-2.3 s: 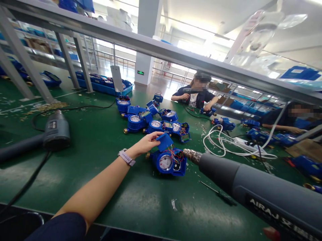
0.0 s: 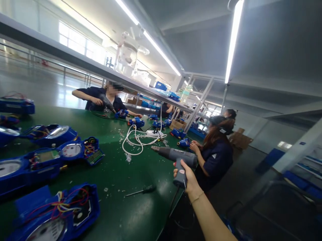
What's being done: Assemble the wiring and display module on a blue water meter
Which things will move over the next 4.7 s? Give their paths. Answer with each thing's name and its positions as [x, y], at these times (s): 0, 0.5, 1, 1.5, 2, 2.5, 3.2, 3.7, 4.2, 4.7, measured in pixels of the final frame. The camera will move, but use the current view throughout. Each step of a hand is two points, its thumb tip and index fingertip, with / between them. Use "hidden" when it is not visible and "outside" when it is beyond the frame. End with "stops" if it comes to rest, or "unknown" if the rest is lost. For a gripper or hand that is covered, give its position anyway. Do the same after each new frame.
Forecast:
dark gray heat gun with red trigger: [180, 159] [172, 170] [169, 163] [145, 168] stops
blue water meter with exposed wires: [59, 220] [59, 220] [59, 220] [59, 220] [54, 228] [65, 221] [53, 229] [53, 229] [55, 228] [56, 226]
blue display module with flip cover: [35, 203] [35, 203] [35, 203] [39, 204] hidden hidden hidden [41, 195] stops
right hand: [179, 159]/[175, 163] [171, 170]/[169, 173] [170, 165]/[172, 163] [96, 212]/[97, 203] [82, 211]/[76, 216] [96, 201]/[91, 205] [63, 208]/[61, 209] [68, 205]/[68, 208] [74, 204]/[67, 210] [80, 217]/[70, 229]

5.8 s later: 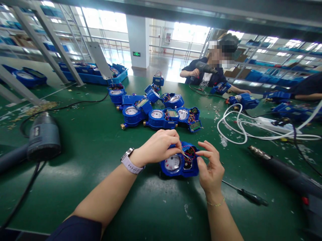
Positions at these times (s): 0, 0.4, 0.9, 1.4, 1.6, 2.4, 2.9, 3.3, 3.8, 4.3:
blue water meter with exposed wires: [179, 162] [178, 162] [177, 162] [177, 163] [178, 163] [179, 162] [178, 161] [178, 161] [177, 164] [173, 166]
blue display module with flip cover: [169, 139] [170, 140] [169, 143] hidden hidden [169, 139] [170, 139] [169, 138] [168, 148] [164, 159]
left hand: [181, 151]/[180, 151] [185, 143]/[182, 146] [180, 148]/[175, 149] [185, 154]/[180, 156] [186, 154]/[181, 157] [177, 143]/[176, 143] [171, 138]/[165, 140] [174, 146]/[165, 125] [172, 162]/[156, 137] [163, 161]/[159, 144]
right hand: [199, 156]/[196, 155] [200, 156]/[196, 156] [184, 157]/[182, 152] [183, 158]/[183, 159] [183, 159]/[183, 161] [200, 159]/[199, 160] [241, 214]/[229, 215] unknown

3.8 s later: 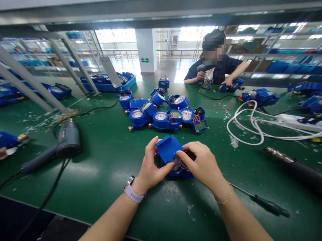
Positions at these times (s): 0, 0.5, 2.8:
blue water meter with exposed wires: [179, 165] [175, 166] [188, 161]
blue display module with flip cover: [169, 149] [165, 159] hidden
left hand: [173, 162]/[157, 137] [164, 161]/[161, 144] [173, 186]/[176, 162]
right hand: [178, 150]/[181, 152] [175, 153]/[168, 149] [123, 203]/[119, 183]

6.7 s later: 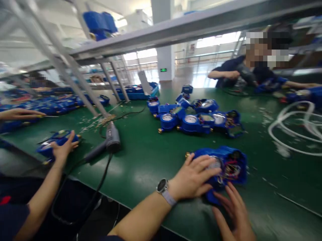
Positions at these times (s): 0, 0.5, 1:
blue water meter with exposed wires: [221, 166] [216, 164] [215, 169]
blue display module with flip cover: [215, 196] [208, 191] [211, 205]
left hand: [214, 186]/[220, 171] [209, 182]/[212, 169] [217, 191]/[211, 188]

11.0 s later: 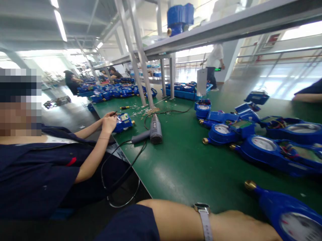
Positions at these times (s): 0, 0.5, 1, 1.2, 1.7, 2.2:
blue water meter with exposed wires: [294, 220] [294, 220] outside stops

